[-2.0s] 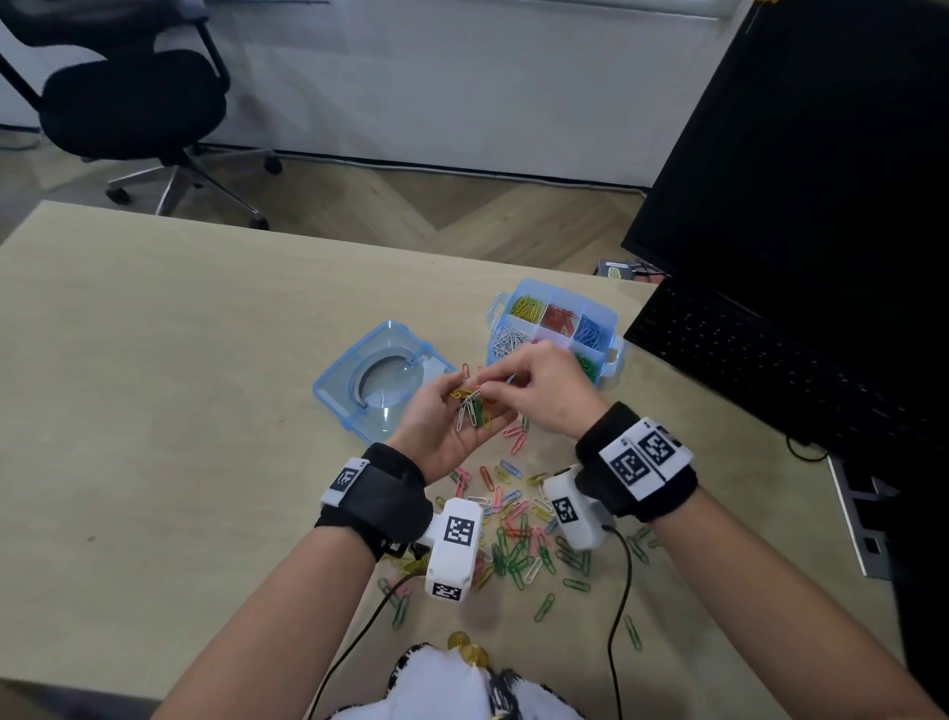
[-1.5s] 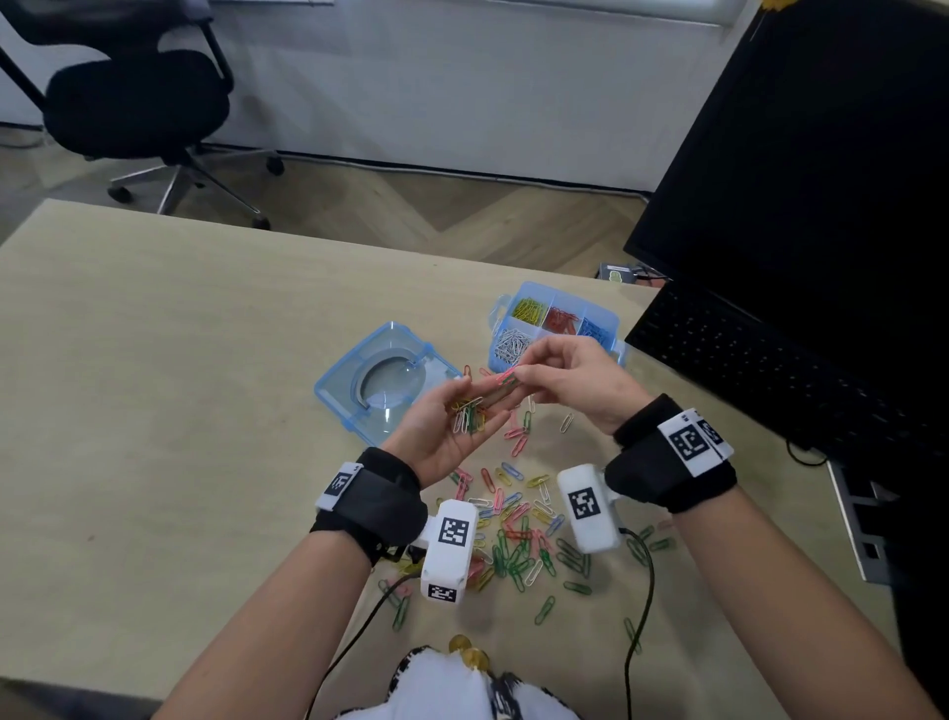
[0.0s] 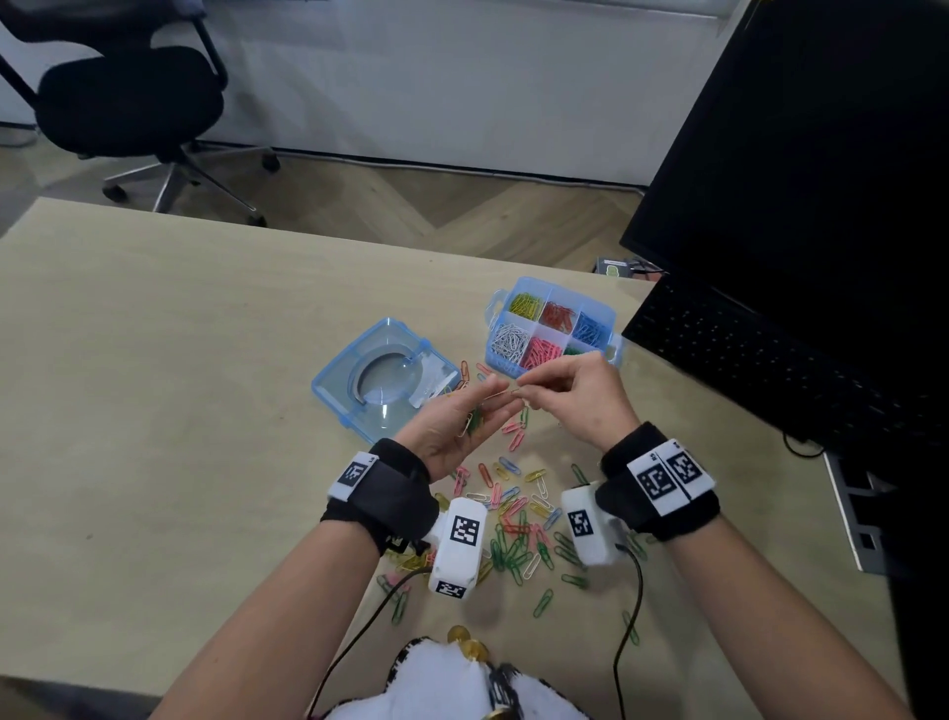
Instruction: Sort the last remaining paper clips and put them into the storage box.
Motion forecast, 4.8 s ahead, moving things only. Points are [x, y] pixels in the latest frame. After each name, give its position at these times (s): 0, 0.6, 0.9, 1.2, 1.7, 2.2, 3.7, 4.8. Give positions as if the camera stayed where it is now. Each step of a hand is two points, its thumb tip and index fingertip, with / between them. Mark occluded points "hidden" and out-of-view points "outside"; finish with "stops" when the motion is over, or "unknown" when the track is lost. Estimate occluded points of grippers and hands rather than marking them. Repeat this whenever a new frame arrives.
small handful of colored paper clips: [472, 420] [483, 405] [481, 409] [481, 410] [481, 409] [488, 409] [468, 401] [491, 406]
left hand: [496, 379]/[512, 387] [479, 374]/[520, 373] [477, 383]/[518, 380] [481, 385]/[522, 383] [482, 384]/[522, 380] [483, 369]/[529, 380] [458, 378]/[500, 382] [485, 389]/[525, 388]
right hand: [519, 389]/[515, 380] [490, 397]/[499, 388] [502, 402]/[507, 399] [568, 378]/[559, 372] [595, 346]/[587, 345] [496, 397]/[497, 372] [541, 346]/[534, 346] [508, 397]/[510, 400]

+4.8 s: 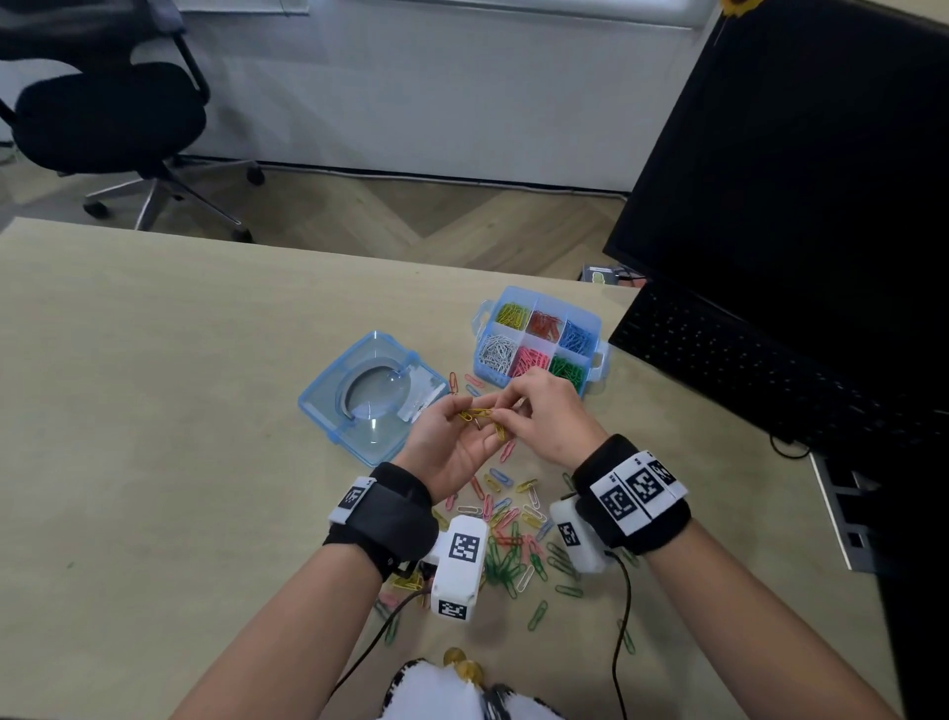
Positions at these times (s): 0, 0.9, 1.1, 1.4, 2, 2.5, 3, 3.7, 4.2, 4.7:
translucent blue box lid: [372, 396] [372, 396] [372, 396] [372, 396] [372, 396] [372, 396] [416, 451] [337, 392] stops
large bunch of colored paper clips: [504, 539] [504, 539] [504, 539] [504, 539] [504, 539] [504, 539] [504, 539] [531, 545] [482, 555] [525, 551]
left hand: [473, 401]/[513, 400] [482, 397]/[502, 395] [502, 351]/[514, 353] [519, 274]/[523, 291] [459, 378]/[477, 385] [498, 437]/[482, 394] [491, 485]/[475, 430] [539, 602]/[514, 508] [401, 658]/[375, 560] [541, 626]/[499, 499]
right hand: [495, 409]/[498, 412] [549, 382]/[552, 379] [575, 377]/[572, 372] [574, 363]/[571, 360] [590, 388]/[589, 377] [635, 556]/[670, 512] [640, 553]/[669, 513] [637, 552]/[665, 512] [624, 635]/[698, 573] [622, 664]/[698, 594]

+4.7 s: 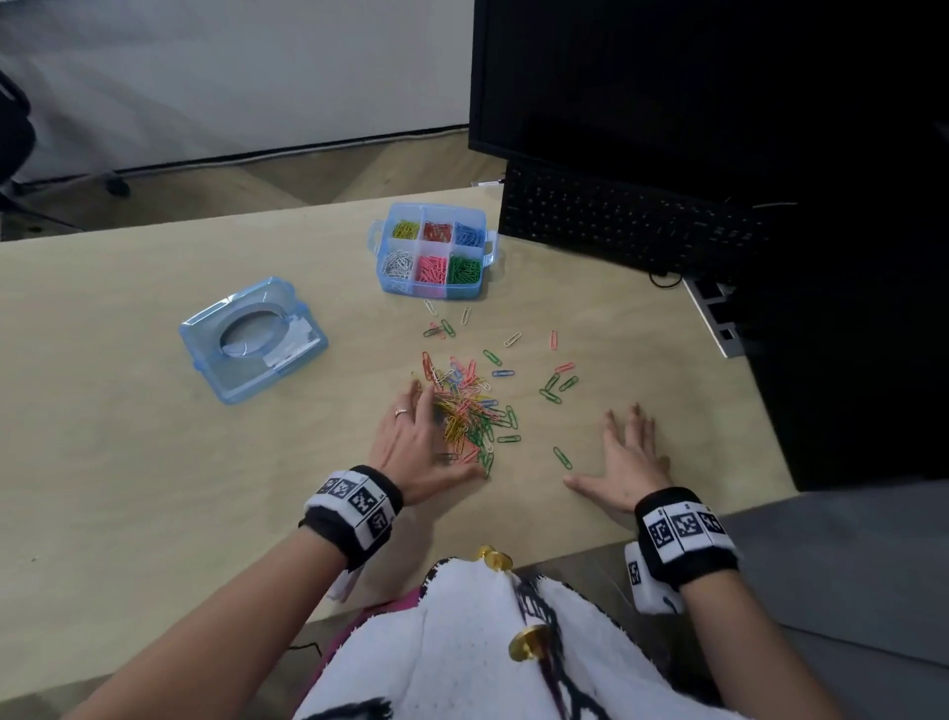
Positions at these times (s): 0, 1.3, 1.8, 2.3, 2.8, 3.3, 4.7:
large bunch of colored paper clips: [463, 417] [465, 363] [455, 348] [451, 355] [424, 348] [417, 345] [407, 334]
left hand: [485, 465]/[429, 384] [467, 333]/[473, 347] [452, 321]/[486, 318] [441, 309]/[478, 324] [410, 311]/[453, 323] [403, 314]/[449, 320] [389, 305]/[433, 310]
right hand: [563, 479]/[613, 410] [575, 452]/[608, 407] [504, 351]/[494, 345] [448, 329]/[445, 305] [434, 324]/[423, 313] [445, 282]/[429, 280] [428, 292]/[425, 288]

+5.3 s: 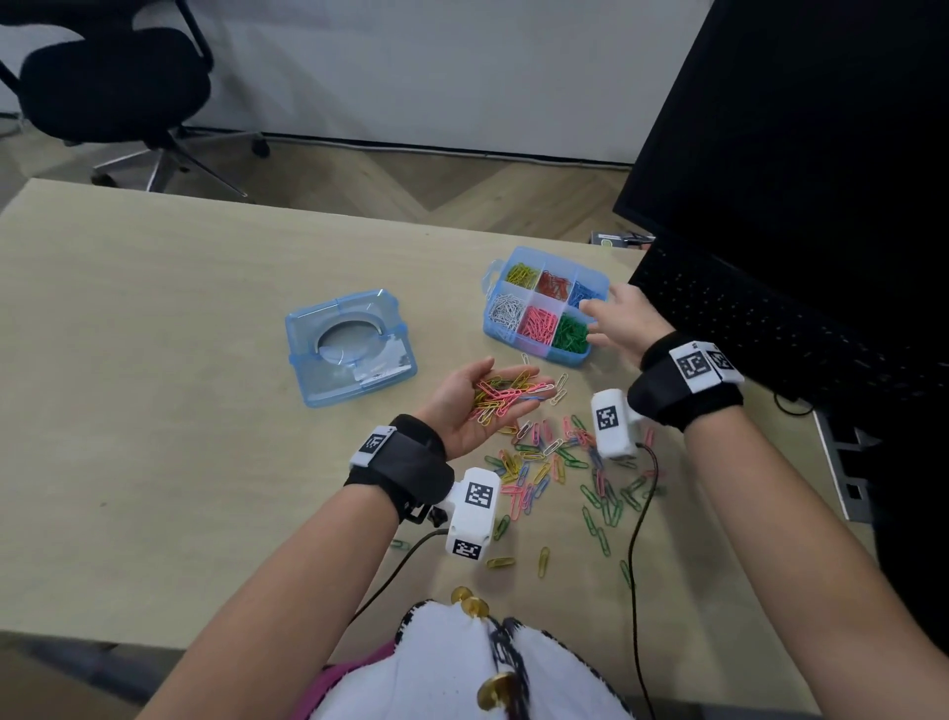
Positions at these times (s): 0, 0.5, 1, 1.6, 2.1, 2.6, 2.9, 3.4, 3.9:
left hand: [492, 362]/[537, 378] [496, 361]/[538, 380] [488, 356]/[533, 369] [494, 358]/[540, 373] [492, 360]/[532, 376] [518, 351]/[537, 355] [509, 352]/[528, 357] [516, 351]/[538, 355] [504, 358]/[517, 360]
right hand: [581, 306]/[580, 294] [520, 375]/[519, 371] [525, 348]/[527, 364] [497, 407]/[500, 381] [505, 381]/[502, 375] [509, 353]/[518, 358] [507, 358]/[516, 360] [516, 334]/[517, 339] [520, 343]/[526, 343]

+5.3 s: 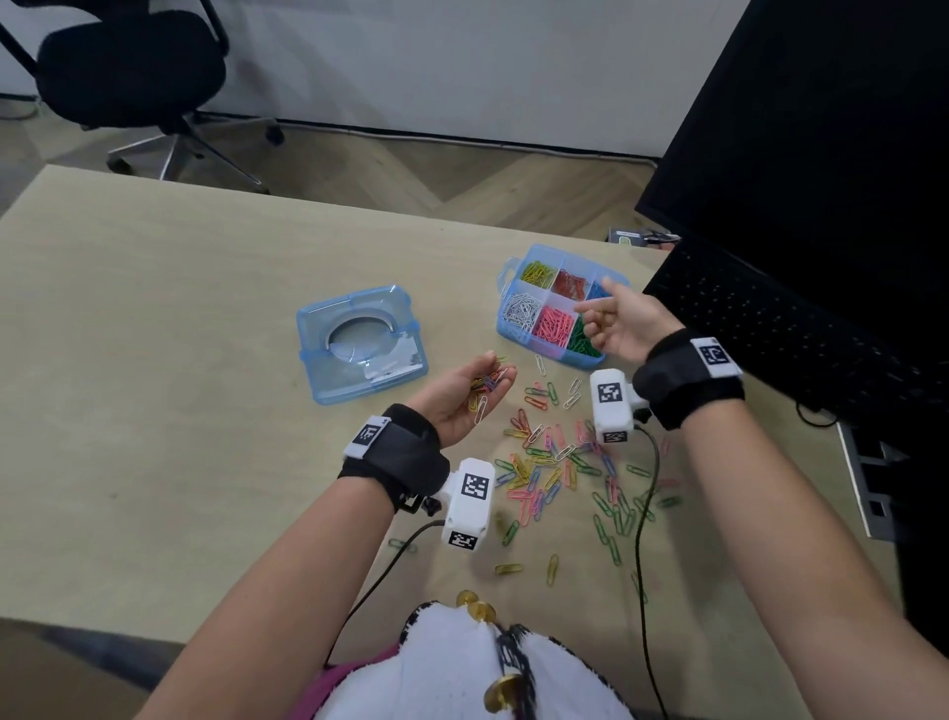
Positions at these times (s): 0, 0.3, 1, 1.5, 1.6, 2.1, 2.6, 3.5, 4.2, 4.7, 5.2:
large bunch of colored paper clips: [483, 387] [490, 391] [483, 383] [477, 371] [472, 364] [476, 366] [486, 367] [477, 366] [487, 368] [495, 370] [499, 371]
left hand: [492, 354]/[503, 366] [500, 356]/[512, 370] [492, 345]/[503, 352] [477, 347]/[512, 349] [469, 341]/[506, 339] [476, 334]/[510, 341] [487, 342]/[521, 346] [472, 344]/[506, 344] [484, 343]/[521, 347] [494, 340]/[536, 348] [504, 347]/[537, 354]
right hand: [602, 284]/[574, 313] [606, 320]/[580, 314] [508, 310]/[510, 314] [544, 264]/[540, 253] [543, 271]/[538, 252] [487, 349]/[481, 337] [525, 309]/[524, 304] [533, 283]/[523, 266] [589, 301]/[587, 293] [515, 355]/[509, 335] [526, 354]/[524, 350]

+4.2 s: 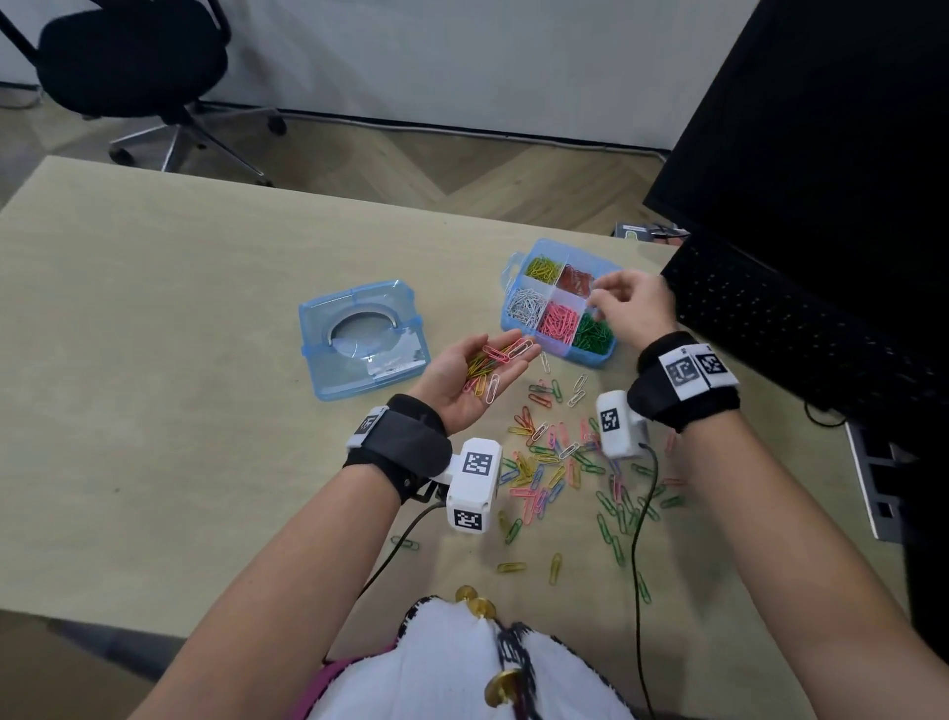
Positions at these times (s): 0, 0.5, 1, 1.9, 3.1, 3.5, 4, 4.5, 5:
large bunch of colored paper clips: [491, 365] [499, 367] [503, 369] [494, 359] [499, 359] [485, 345] [495, 344] stops
left hand: [489, 341]/[525, 344] [498, 337]/[541, 346] [508, 344]/[542, 352] [489, 334]/[527, 334] [499, 332]/[538, 331] [474, 312]/[533, 322] [473, 313]/[526, 318] [485, 310]/[544, 315] [508, 314]/[535, 311]
right hand: [595, 298]/[593, 290] [520, 353]/[514, 332] [531, 352]/[529, 347] [578, 276]/[604, 305] [598, 276]/[595, 292] [488, 364]/[486, 358] [506, 299]/[507, 308] [523, 318]/[526, 319] [526, 297]/[544, 307]

